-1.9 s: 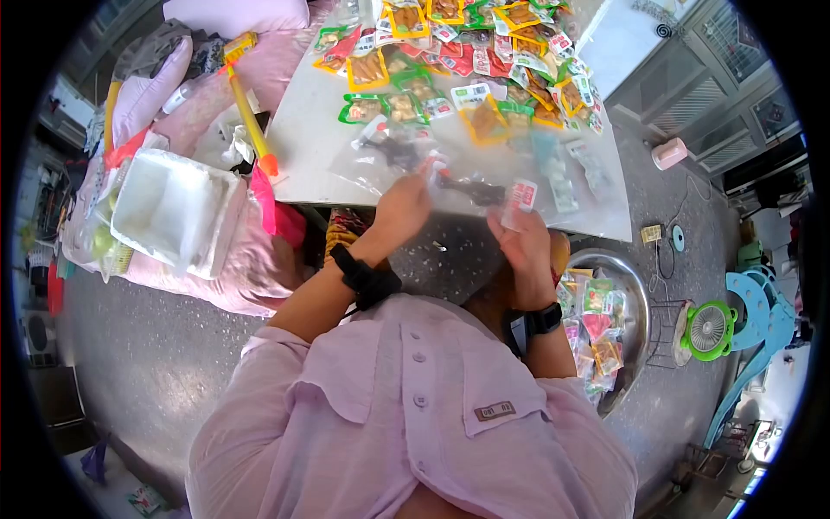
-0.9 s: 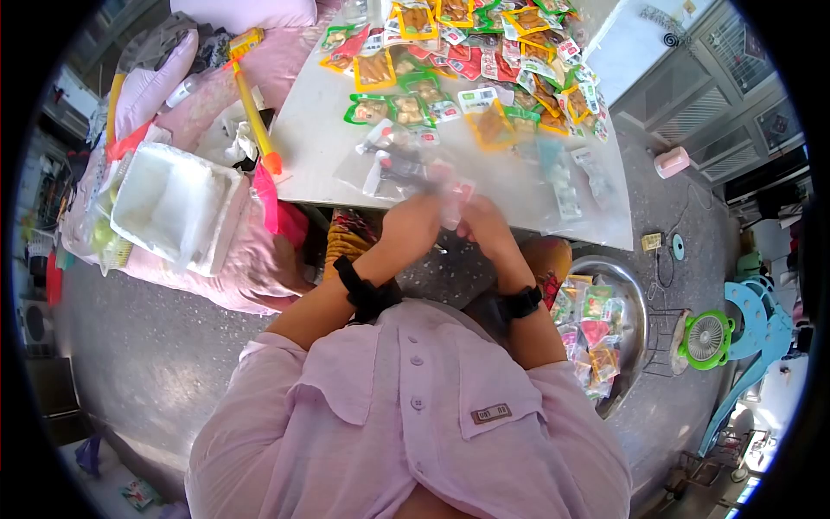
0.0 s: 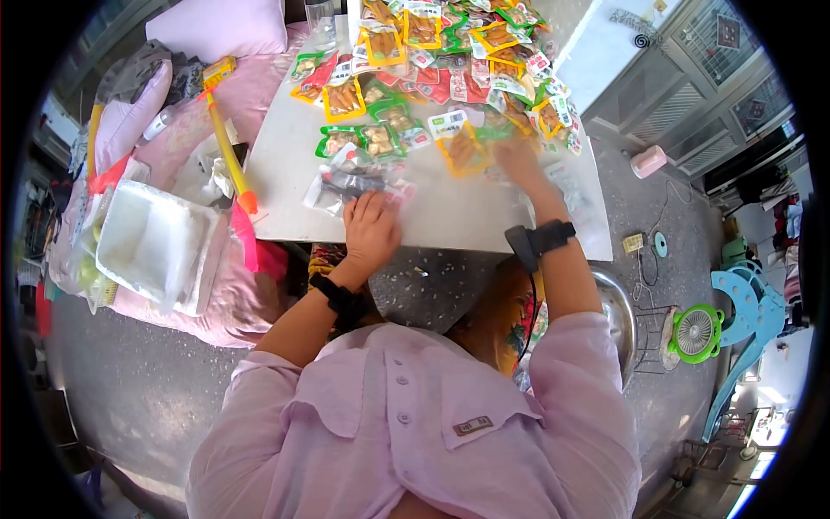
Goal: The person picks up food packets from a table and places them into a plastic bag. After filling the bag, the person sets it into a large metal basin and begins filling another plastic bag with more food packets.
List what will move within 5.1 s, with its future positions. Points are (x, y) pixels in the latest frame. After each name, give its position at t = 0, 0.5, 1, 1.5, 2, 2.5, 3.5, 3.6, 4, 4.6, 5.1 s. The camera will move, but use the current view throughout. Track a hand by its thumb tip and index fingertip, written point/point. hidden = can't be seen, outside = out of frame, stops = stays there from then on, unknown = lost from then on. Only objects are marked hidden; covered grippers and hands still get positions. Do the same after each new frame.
clear plastic zip bag: (358, 192) (355, 182) (352, 183) (346, 187) (350, 199) (350, 199) (358, 198) (358, 199) (362, 203) (367, 208) (365, 201)
clear packet of dark meat with red-white label: (355, 193) (349, 185) (344, 186) (340, 190) (342, 204) (342, 204) (349, 203) (349, 204) (351, 209) hidden hidden
clear packet of dark meat with red-white label: hidden hidden hidden (480, 111) (466, 198) (429, 231) (459, 233) (454, 237) (439, 232) (387, 205) (373, 186)
yellow snack packet: (459, 145) (460, 140) (452, 163) (462, 167) stops
left hand: (393, 223)/(395, 207) (396, 224)/(397, 211) (395, 224)/(396, 209) (395, 225)/(397, 212) (409, 230)/(403, 199) (435, 222)/(435, 210) (409, 223)/(400, 211) (412, 223)/(400, 215) (408, 226)/(404, 220) (412, 241)/(411, 230) (413, 234)/(421, 213)
right hand: (495, 149)/(497, 151) (441, 131)/(447, 127) (464, 117)/(466, 113) (481, 113)/(485, 115) (496, 175)/(494, 177) (472, 269)/(465, 250) (492, 249)/(492, 244) (488, 249)/(487, 244) (478, 240)/(475, 240) (428, 229)/(423, 225) (419, 210)/(416, 207)

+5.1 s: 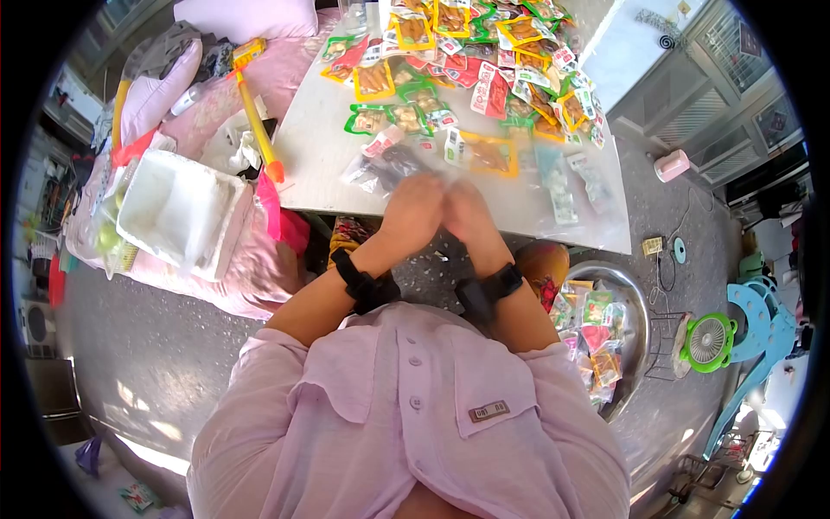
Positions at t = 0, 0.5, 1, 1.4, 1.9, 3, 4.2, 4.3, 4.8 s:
clear plastic zip bag: (392, 169) (403, 164) (431, 165) (441, 191) (495, 221) (602, 424) hidden hidden hidden
clear packet of dark meat with red-white label: (399, 158) (408, 152) (423, 153) (441, 190) (487, 215) (598, 425) hidden hidden hidden
left hand: (437, 206)/(445, 186) (445, 214)/(452, 189) (428, 205)/(438, 196) (406, 184)/(412, 182) (494, 283)/(502, 261) (420, 276)/(424, 267) (210, 211)/(195, 199) (204, 219)/(191, 209) (199, 217)/(195, 212)
right hand: (443, 185)/(440, 181) (452, 186)/(445, 188) (470, 200)/(484, 181) (466, 215)/(453, 204) (495, 220)/(490, 219) (598, 436)/(598, 432) (574, 253)/(574, 247) stops

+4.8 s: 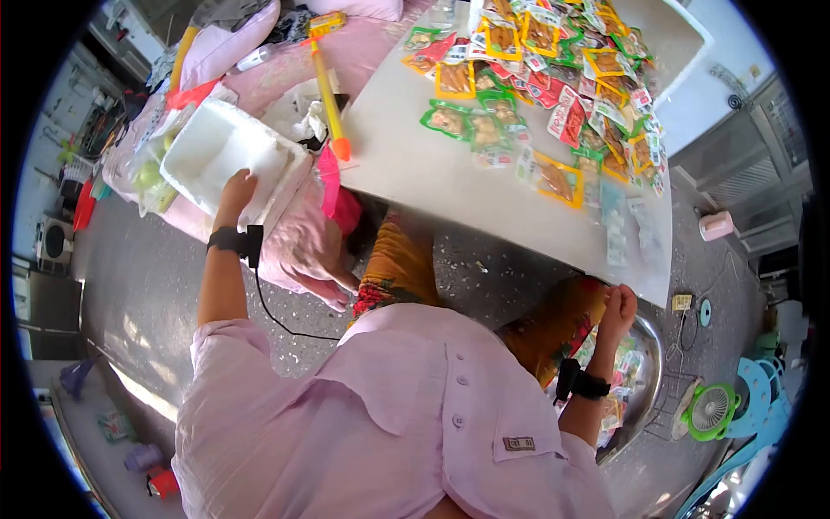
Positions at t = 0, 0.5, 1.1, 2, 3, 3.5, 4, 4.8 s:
clear plastic zip bag: (239, 170) (242, 157) (430, 176) (441, 171) (431, 169) (434, 168) (443, 175) (454, 172)
green snack packet: (489, 138) (489, 138) (489, 138) (489, 138) (486, 136) (516, 195) (502, 212) (475, 189)
left hand: (251, 176)/(247, 171) (246, 164)/(242, 165) (468, 207)/(455, 205) (460, 185)/(460, 186) (453, 189)/(452, 187) (472, 186)/(467, 182) (482, 194)/(478, 192) (482, 207)/(483, 199)
right hand: (616, 292)/(618, 286) (608, 280)/(610, 273) (512, 219)/(509, 214) (480, 199)/(492, 179) (499, 149)/(508, 138) (541, 192)/(540, 187) (518, 200)/(516, 194) (506, 207)/(503, 205)

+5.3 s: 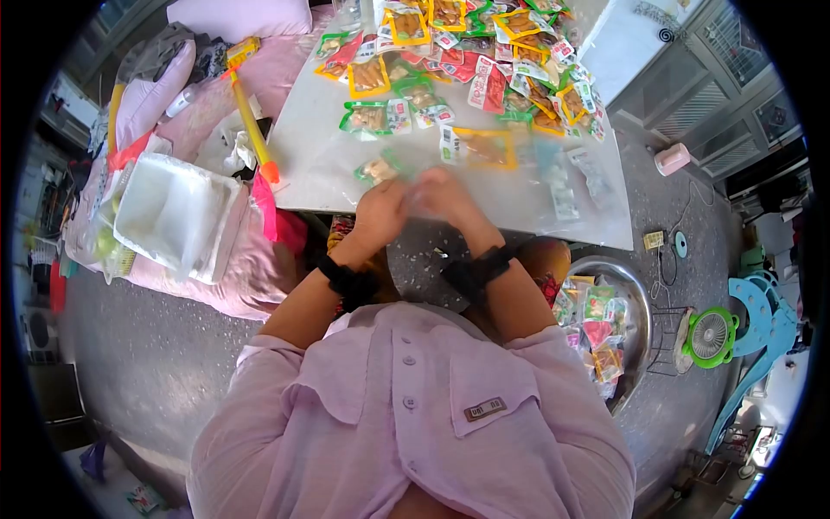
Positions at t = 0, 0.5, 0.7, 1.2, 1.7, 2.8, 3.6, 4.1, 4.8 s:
green snack packet: (388, 175) (373, 164) (369, 158) (369, 158) (367, 156) (365, 162) (365, 162) (367, 160) (354, 163)
green snack packet: (515, 114) (515, 114) (515, 114) (515, 114) (525, 115) (433, 216) (419, 245) (451, 191) (387, 182)
left hand: (403, 199)/(409, 186) (396, 194)/(400, 181) (399, 196)/(402, 185) (398, 198)/(398, 192) (398, 196)/(396, 194) (429, 200)/(419, 178) (414, 218)/(410, 213) (395, 198)/(388, 194) (403, 195)/(396, 195)
right hand: (419, 186)/(418, 183) (406, 188)/(403, 178) (409, 161)/(407, 158) (510, 130)/(516, 123) (525, 123)/(527, 120) (453, 190)/(451, 190) (449, 241)/(426, 239) (483, 199)/(483, 185) (423, 177)/(415, 169)

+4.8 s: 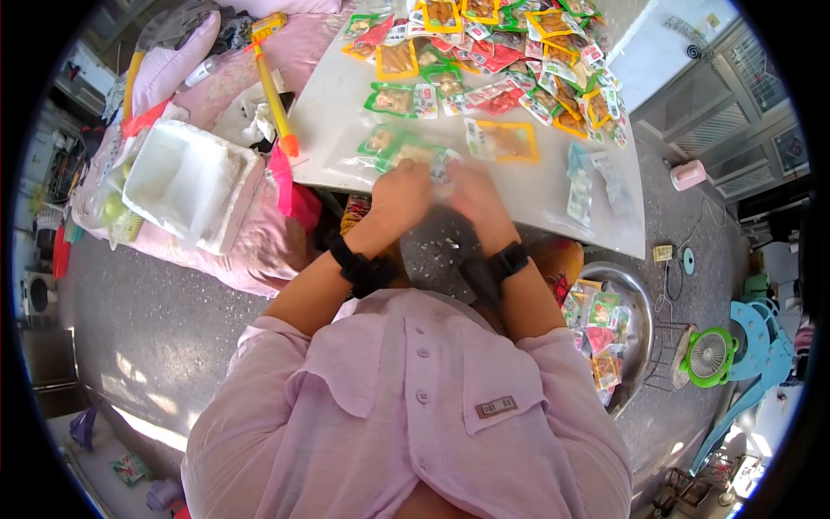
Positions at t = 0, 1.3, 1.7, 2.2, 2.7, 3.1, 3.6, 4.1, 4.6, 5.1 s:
clear plastic zip bag: (389, 154) (366, 149) (376, 161) (376, 161) (376, 161) (376, 161) (371, 156) (382, 159) stops
green snack packet: (418, 161) (355, 149) (375, 161) (375, 161) (375, 161) (375, 161) (365, 160) (371, 164) (362, 165) (361, 164)
green snack packet: (402, 100) (402, 100) (402, 100) (396, 93) (409, 108) (457, 158) (461, 200) (429, 188) (407, 170) (402, 163)
left hand: (426, 179)/(419, 178) (402, 182)/(404, 151) (393, 128)/(392, 101) (393, 97)/(396, 86) (402, 116)/(415, 106) (435, 183)/(434, 167) (408, 188)/(402, 183) (412, 196)/(410, 194) (414, 201)/(412, 200) (416, 199)/(418, 191)
right hand: (448, 163)/(440, 154) (441, 166)/(437, 163) (443, 167)/(438, 166) (442, 169)/(438, 170) (457, 163)/(454, 158) (472, 182)/(469, 175) (488, 213)/(479, 204) (450, 190)/(438, 178) (441, 178)/(428, 165) (422, 183)/(415, 173)

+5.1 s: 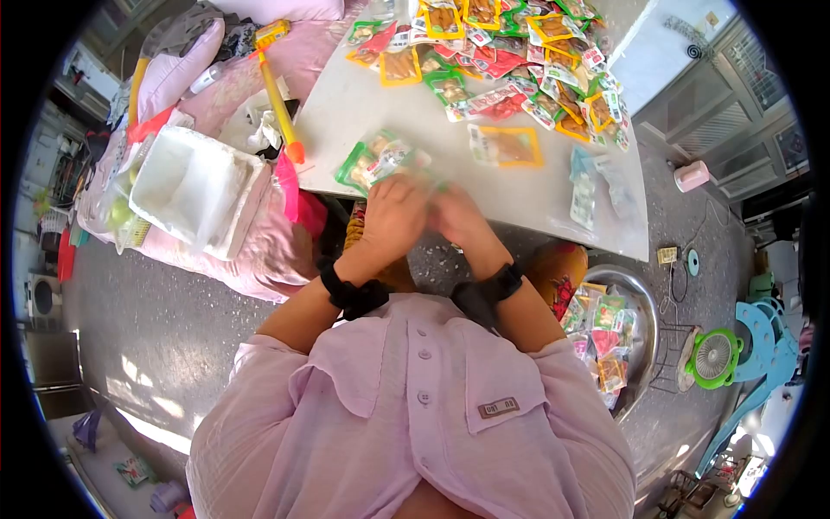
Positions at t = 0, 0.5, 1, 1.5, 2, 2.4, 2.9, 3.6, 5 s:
clear plastic zip bag: (388, 169) (387, 175) (387, 176) (396, 180) (410, 193) (522, 266) (634, 316) (592, 345) hidden
green snack packet: (389, 145) (387, 160) (384, 161) (391, 162) (410, 192) (515, 267) (630, 318) (589, 345) hidden
green snack packet: (366, 173) (368, 179) (366, 185) (373, 185) (417, 200) (558, 277) (635, 319) (590, 345) hidden
green snack packet: (406, 170) (401, 172) (393, 165) (398, 167) (404, 192) (489, 260) (614, 314) (585, 345) hidden
left hand: (420, 205)/(422, 197) (426, 208)/(427, 203) (428, 214)/(429, 208) (418, 234)/(429, 209) (390, 171)/(401, 157) (455, 229)/(465, 225) (426, 255)/(429, 254) (414, 291)/(412, 288) (420, 293)/(414, 289)
right hand: (427, 189)/(419, 179) (429, 188)/(420, 176) (429, 182)/(418, 171) (449, 187)/(445, 181) (491, 182)/(507, 153) (505, 265)/(510, 259) (631, 320)/(631, 322) (596, 361)/(597, 362) (617, 271)/(617, 267)

